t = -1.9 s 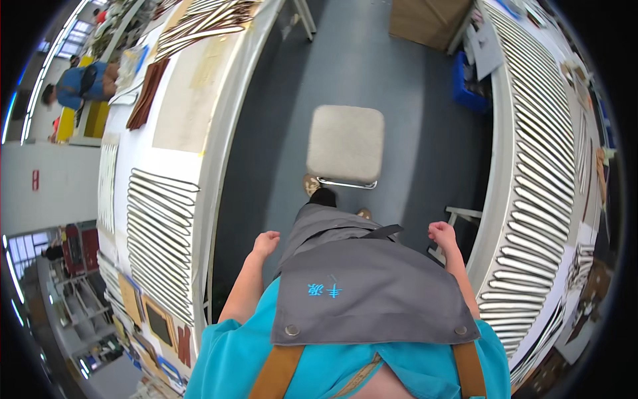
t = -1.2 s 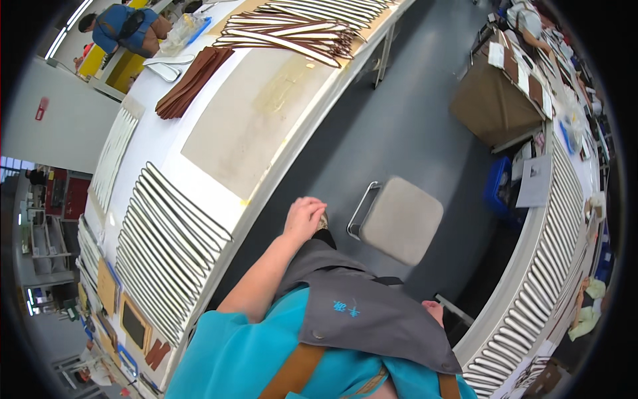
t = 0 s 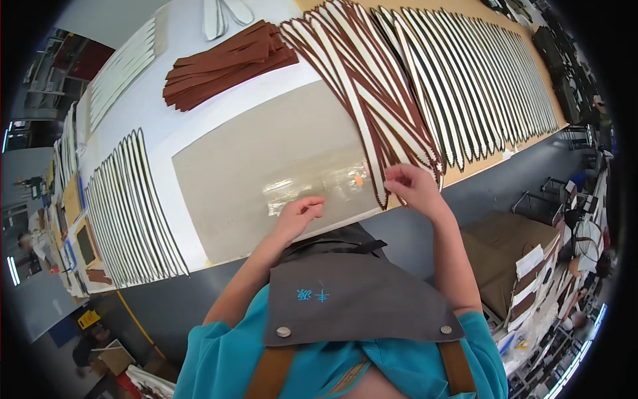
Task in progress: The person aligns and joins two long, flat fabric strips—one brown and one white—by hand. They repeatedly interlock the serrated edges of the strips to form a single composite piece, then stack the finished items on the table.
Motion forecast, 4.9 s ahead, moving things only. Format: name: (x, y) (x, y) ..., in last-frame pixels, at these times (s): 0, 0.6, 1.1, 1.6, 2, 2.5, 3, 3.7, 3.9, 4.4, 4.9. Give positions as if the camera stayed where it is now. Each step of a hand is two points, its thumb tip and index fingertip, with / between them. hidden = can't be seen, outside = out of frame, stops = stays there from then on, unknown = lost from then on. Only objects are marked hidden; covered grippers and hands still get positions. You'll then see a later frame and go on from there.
bundle of brown and white strips: (357, 88) (348, 94) (350, 103) (361, 102) (362, 108) (353, 104) (358, 105) (365, 106) stops
left hand: (319, 206)/(323, 201) (362, 128)/(365, 131) (361, 119)/(361, 122) (380, 133)/(378, 139) (379, 125)/(381, 128) (373, 130)/(369, 134) (377, 129)/(377, 136) (381, 138)/(379, 144) (381, 142)/(378, 144) (382, 145)/(378, 143) (384, 140)/(384, 143)
right hand: (388, 185)/(388, 176) (370, 156)/(377, 143) (373, 168)/(377, 156) (387, 172)/(386, 160) (417, 155)/(422, 144) (396, 166)/(400, 161) (420, 167)/(428, 163) (394, 173)/(400, 168) (418, 163)/(429, 160) (398, 176)/(403, 169) (395, 176)/(398, 167)

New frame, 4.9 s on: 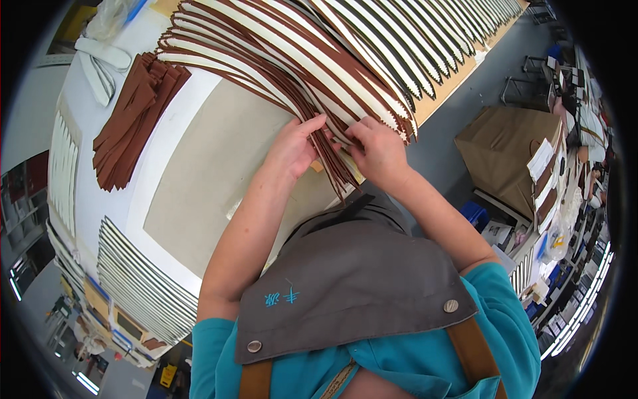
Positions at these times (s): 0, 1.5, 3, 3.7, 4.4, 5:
bundle of brown and white strips: (282, 82) (278, 84) (281, 88) (278, 85) (263, 84) (274, 84)
left hand: (322, 113)/(324, 113) (321, 123)/(319, 119) (321, 122)/(324, 115) (324, 129)/(326, 118) (300, 132)/(296, 131) (313, 125)/(312, 124)
right hand: (354, 147)/(352, 136) (366, 107)/(367, 98) (364, 104)/(355, 119) (348, 137)/(355, 89) (357, 156)/(353, 128) (365, 137)/(370, 132)

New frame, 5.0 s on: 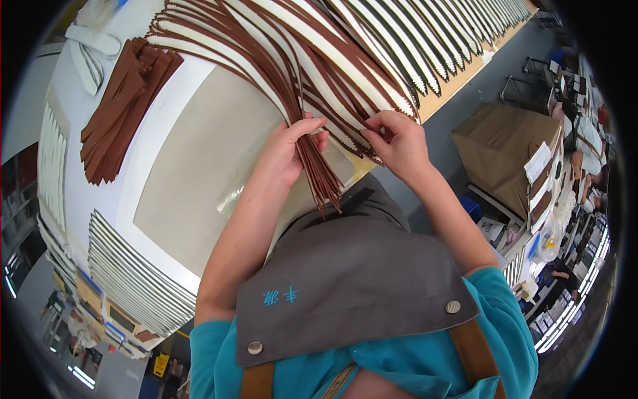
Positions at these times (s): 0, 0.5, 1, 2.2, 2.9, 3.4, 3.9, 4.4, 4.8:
bundle of brown and white strips: (274, 72) (277, 65) (284, 65) (291, 64) (279, 56) (270, 59) (273, 61) stops
left hand: (314, 118)/(313, 116) (318, 115)/(316, 114) (319, 116)/(322, 111) (324, 117)/(329, 108) (304, 114)/(313, 109) (291, 119)/(304, 114) (294, 119)/(306, 114) stops
right hand: (368, 133)/(374, 127) (381, 121)/(385, 116) (368, 136)/(370, 107) (375, 116)/(391, 83) (358, 113)/(372, 88) (384, 94)/(383, 80) (363, 119)/(359, 88) (381, 100)/(366, 76) (371, 114)/(361, 80)

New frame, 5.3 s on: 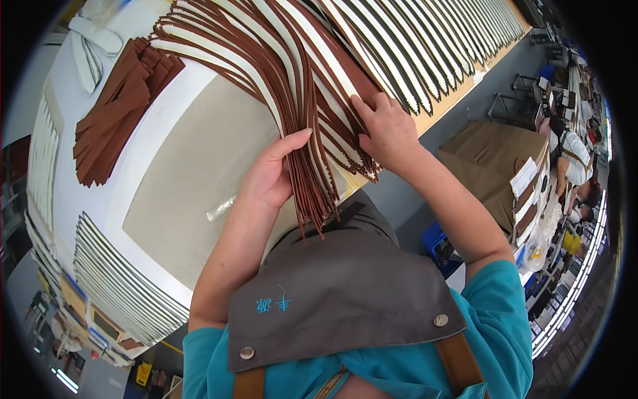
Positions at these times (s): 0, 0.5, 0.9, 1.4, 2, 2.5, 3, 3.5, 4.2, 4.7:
bundle of brown and white strips: (281, 80) (283, 80) (279, 75) (280, 73) (273, 67) (119, 178) (147, 189) (148, 150) (146, 141) (146, 141)
left hand: (298, 130)/(310, 135) (304, 128)/(313, 134) (311, 129)/(321, 127) (336, 127)/(333, 119) (269, 65)/(332, 63) (53, 228)/(45, 128) (101, 257)/(99, 237) (126, 216)/(124, 215) (288, 142)/(282, 127) (319, 133)/(317, 134)
right hand: (371, 134)/(358, 99) (383, 119)/(365, 96) (373, 117)/(370, 106) (344, 146)/(337, 137) (352, 173)/(338, 131) (408, 253)/(364, 210) (214, 136)/(200, 115) (199, 108)/(190, 82) (375, 133)/(388, 109) (367, 174)/(368, 157)

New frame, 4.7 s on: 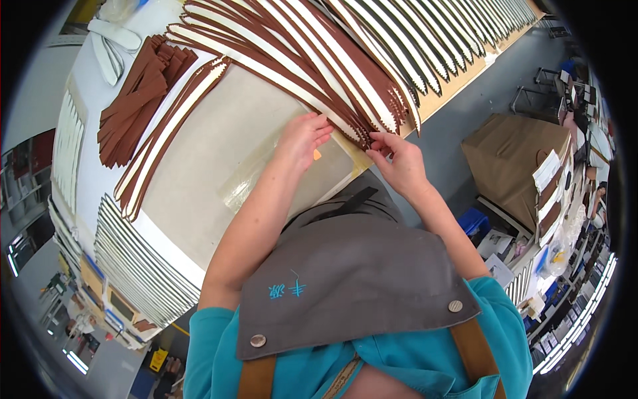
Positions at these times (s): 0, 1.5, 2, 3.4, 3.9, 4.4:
left hand: (325, 112)/(325, 115) (338, 132)/(344, 130) (341, 133)/(346, 127) (344, 134)/(345, 127) stops
right hand: (373, 152)/(373, 136) (357, 160)/(358, 145) (356, 164)/(358, 148) (356, 172)/(356, 150) (363, 164)/(360, 148) (354, 168)/(352, 150)

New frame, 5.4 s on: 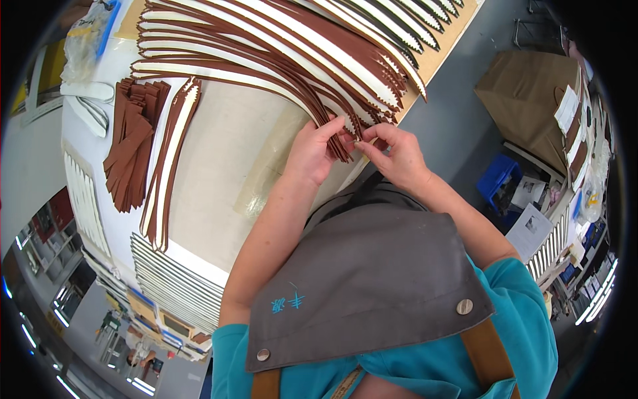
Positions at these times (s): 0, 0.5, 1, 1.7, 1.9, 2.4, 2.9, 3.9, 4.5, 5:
bundle of brown and white strips: (257, 72) (254, 70) (255, 71) (249, 66) (247, 63) (248, 64) (261, 66) (264, 54) (261, 56) (255, 69)
left hand: (338, 120)/(339, 117) (334, 122)/(337, 118) (330, 122)/(335, 121) (325, 128)/(327, 120) (328, 127)/(327, 116) (333, 122)/(330, 115) (346, 111)/(346, 106) (331, 120)/(334, 115) (316, 126)/(320, 124) (311, 126)/(314, 122)
right hand: (362, 146)/(367, 139) (359, 135)/(356, 140) (366, 136)/(370, 136) (393, 103)/(400, 92) (386, 105)/(398, 86) (392, 104)/(401, 93) (383, 120)/(390, 111) (357, 135)/(358, 125) (342, 166)/(340, 150) (376, 141)/(375, 122)

